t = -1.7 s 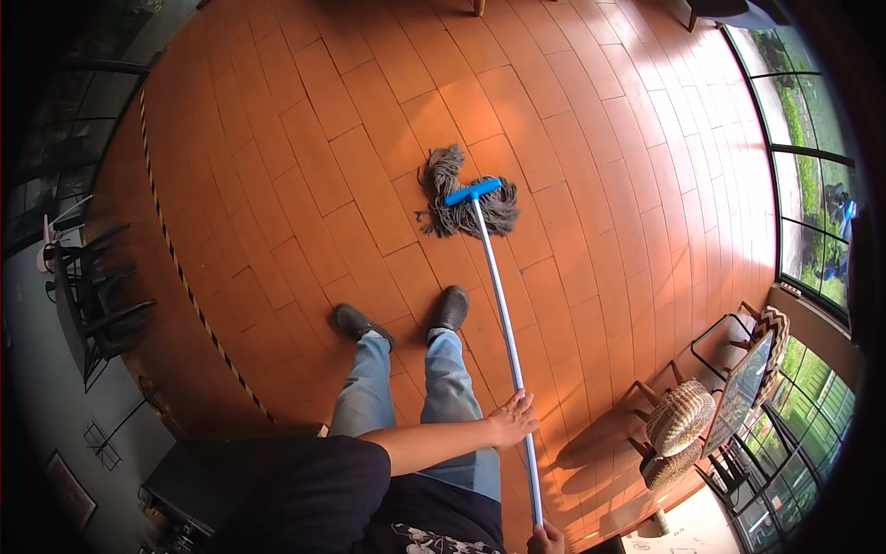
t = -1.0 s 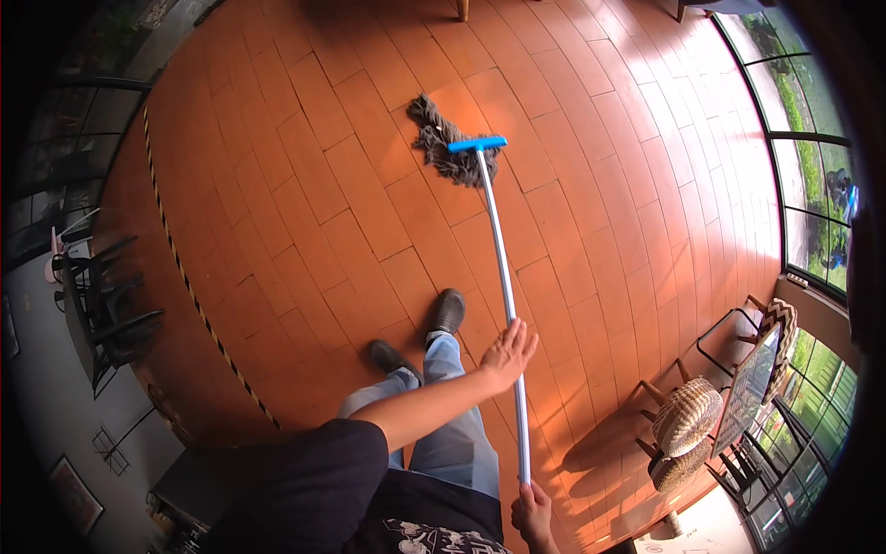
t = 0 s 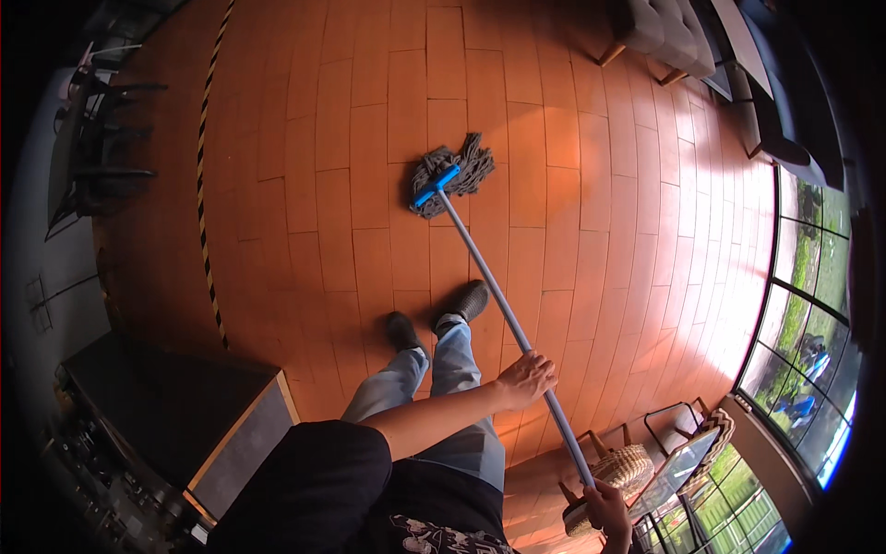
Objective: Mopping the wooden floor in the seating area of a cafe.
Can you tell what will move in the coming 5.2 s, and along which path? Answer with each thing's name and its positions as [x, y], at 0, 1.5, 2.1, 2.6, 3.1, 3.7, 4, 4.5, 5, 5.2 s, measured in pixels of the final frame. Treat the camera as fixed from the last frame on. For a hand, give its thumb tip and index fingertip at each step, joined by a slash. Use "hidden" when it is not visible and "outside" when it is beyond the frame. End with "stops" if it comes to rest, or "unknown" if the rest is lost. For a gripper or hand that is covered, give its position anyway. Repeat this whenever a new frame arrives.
string mop with blue clamp and silver handle: [496, 288] [329, 374] [300, 385] [374, 384] [360, 391] [443, 394] [387, 405] [523, 394] [445, 378] [451, 378]
left hand: [543, 388]/[543, 383] [398, 382]/[398, 382] [352, 391]/[352, 389] [450, 403]/[454, 402] [412, 389]/[412, 387] [510, 399]/[507, 390] [440, 402]/[439, 397] [599, 436]/[602, 424] [502, 398]/[501, 390] [506, 396]/[504, 389]
right hand: [586, 487]/[581, 490] [456, 436]/[464, 422] [401, 446]/[407, 435] [535, 480]/[541, 470] [493, 429]/[502, 428] [607, 450]/[613, 442] [530, 454]/[537, 448] [672, 496]/[673, 489] [568, 461]/[568, 458] [575, 457]/[574, 455]

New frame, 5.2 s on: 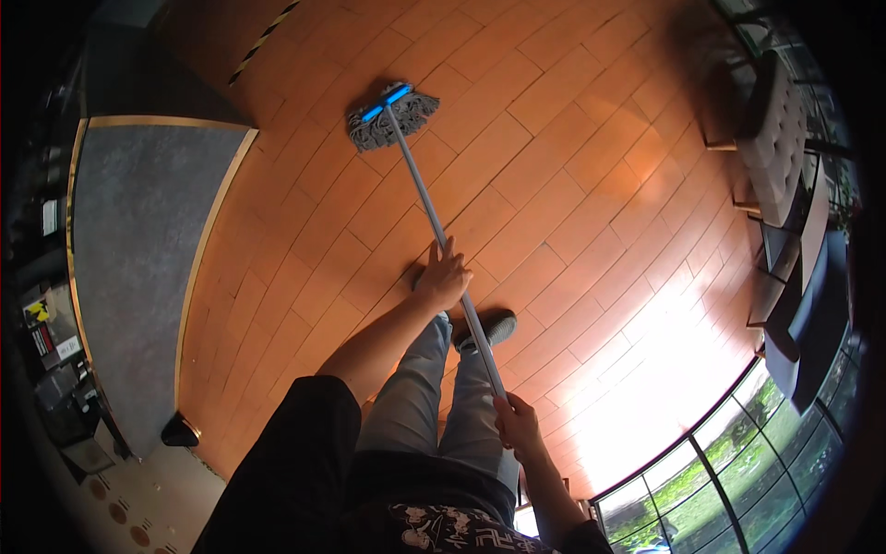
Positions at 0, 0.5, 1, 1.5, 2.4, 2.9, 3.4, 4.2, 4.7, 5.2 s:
string mop with blue clamp and silver handle: [431, 212] [524, 363] [537, 269] [535, 376] [569, 325] [526, 222] [483, 293] [477, 246] [521, 203] [482, 294]
left hand: [458, 285]/[461, 276] [527, 483]/[522, 484] [521, 339]/[517, 335] [510, 467]/[504, 465] [546, 414]/[551, 409] [516, 281]/[517, 274] [502, 393]/[506, 386] [489, 330]/[488, 326] [515, 271]/[514, 269] [511, 391]/[518, 377]
right hand: [495, 398]/[489, 399] outside [522, 455]/[514, 464] outside [538, 509]/[526, 508] [531, 399]/[520, 402] [518, 503]/[511, 504] [499, 459]/[488, 459] [523, 406]/[510, 406] [546, 497]/[538, 500]

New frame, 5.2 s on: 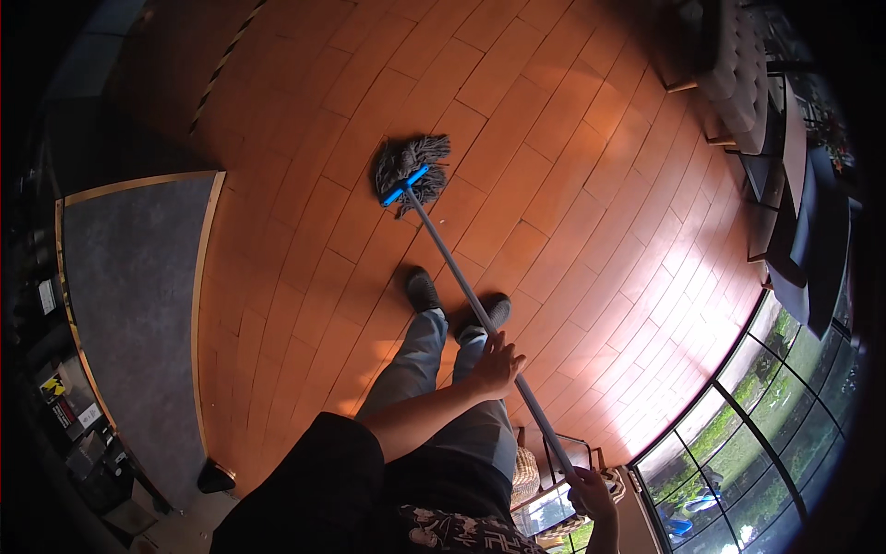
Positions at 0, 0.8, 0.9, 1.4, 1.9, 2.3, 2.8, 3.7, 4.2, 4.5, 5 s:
string mop with blue clamp and silver handle: [464, 284] [495, 336] [527, 355] [512, 302] [537, 332] [640, 426] [716, 481] [782, 413] [805, 365] [820, 348] [826, 310]
left hand: [512, 373]/[517, 359] [524, 410]/[527, 408] [547, 443]/[550, 440] [503, 353]/[506, 350] [525, 359]/[507, 339] [590, 413]/[583, 397] [672, 445]/[670, 435] [735, 414]/[733, 406] [767, 377]/[764, 373] [789, 355]/[783, 350] [797, 321]/[795, 318]
right hand: [566, 474]/[559, 478] [583, 518]/[576, 523] [583, 552]/[572, 553] [547, 481]/[544, 475] [583, 519]/[583, 504] outside outside unknown

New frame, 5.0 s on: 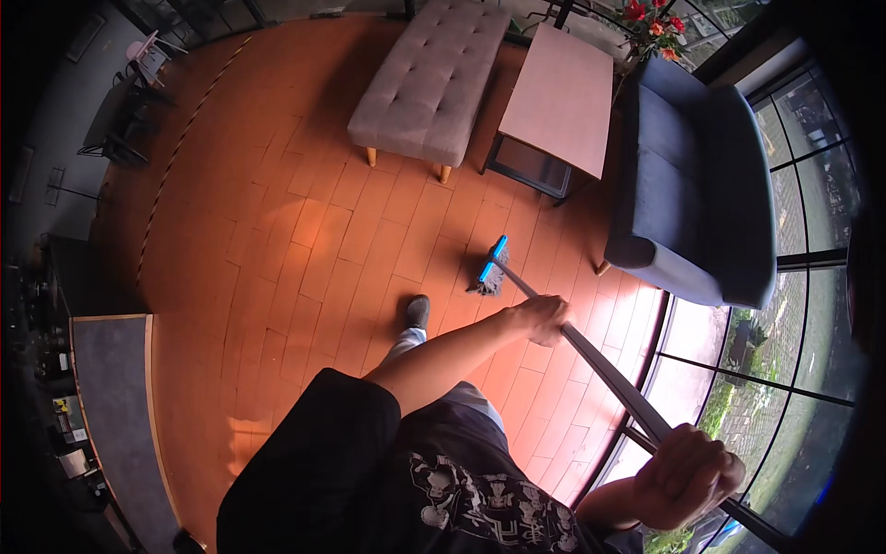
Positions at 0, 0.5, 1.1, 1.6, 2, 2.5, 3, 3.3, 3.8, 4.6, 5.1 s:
string mop with blue clamp and silver handle: [530, 292] [470, 231] [425, 210] [437, 249] [442, 239] [366, 212] [394, 276] [358, 252] [442, 304] [452, 325] [465, 257]
left hand: [562, 334]/[552, 332] [497, 283]/[483, 279] [427, 260]/[431, 249] [446, 312]/[446, 305] [469, 286]/[464, 280] [376, 252]/[377, 247] [433, 325]/[430, 322] [381, 297]/[380, 293] [485, 371]/[484, 372] [470, 399]/[469, 400] [457, 307]/[460, 308]
right hand: [715, 474]/[718, 452] [579, 335]/[577, 327] [458, 354]/[462, 348] [479, 408]/[481, 410] [530, 364]/[531, 366] [436, 302]/[437, 305] [514, 375]/[512, 378] [453, 346]/[455, 346] [562, 460]/[554, 470] [509, 505]/[502, 508] [478, 410]/[471, 421]

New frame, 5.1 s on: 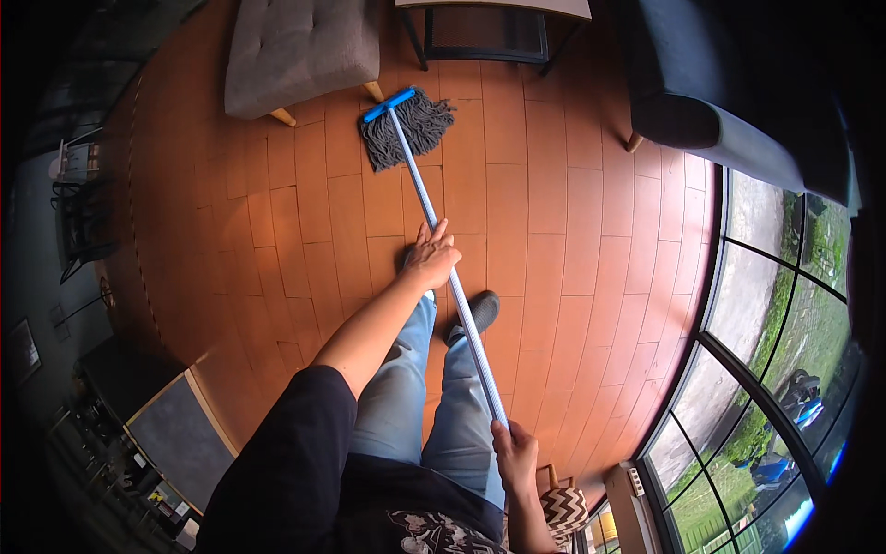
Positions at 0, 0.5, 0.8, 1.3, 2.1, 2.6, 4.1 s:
string mop with blue clamp and silver handle: [425, 202] [484, 266] [484, 177] [523, 210] [542, 172] [527, 174] [484, 285]
left hand: [444, 267]/[449, 266] [500, 354]/[496, 354] [477, 240]/[477, 239] [517, 297]/[516, 294] [530, 242]/[538, 238] [509, 241]/[516, 238] [510, 387]/[513, 378]
right hand: [496, 423]/[492, 435] [521, 498]/[514, 505] [493, 403]/[483, 415] [512, 457]/[496, 462] [533, 407]/[519, 411] [494, 405]/[480, 414] [538, 502]/[536, 514]

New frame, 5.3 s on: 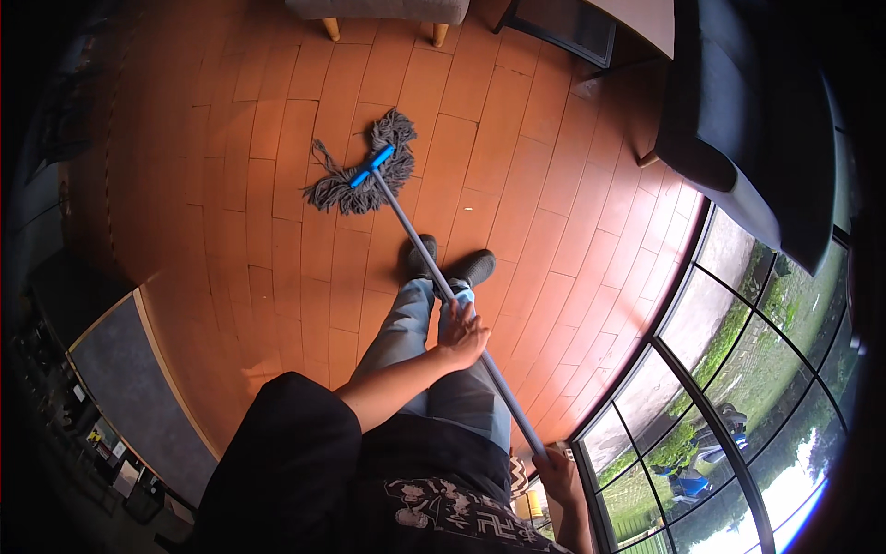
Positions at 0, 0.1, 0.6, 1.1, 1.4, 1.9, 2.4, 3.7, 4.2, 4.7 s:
string mop with blue clamp and silver handle: [431, 263] [458, 281] [482, 224] [515, 342] [544, 296] [542, 328] [607, 256] [604, 259] [642, 285] [631, 270]
left hand: [481, 342]/[480, 334] [501, 378]/[501, 372] [480, 298]/[480, 295] [497, 427]/[495, 421] [518, 354]/[517, 351] [509, 390]/[507, 386] [554, 292]/[570, 280] [554, 307]/[563, 308] [598, 315]/[600, 313] [588, 313]/[588, 311]
right hand: [536, 457]/[538, 454] [534, 498]/[534, 499] [489, 431]/[484, 442] [499, 521]/[490, 527] [520, 461]/[513, 470] [503, 490]/[495, 494] [546, 396]/[536, 393] [542, 407]/[533, 403] [570, 393]/[563, 392] [569, 381]/[560, 376]

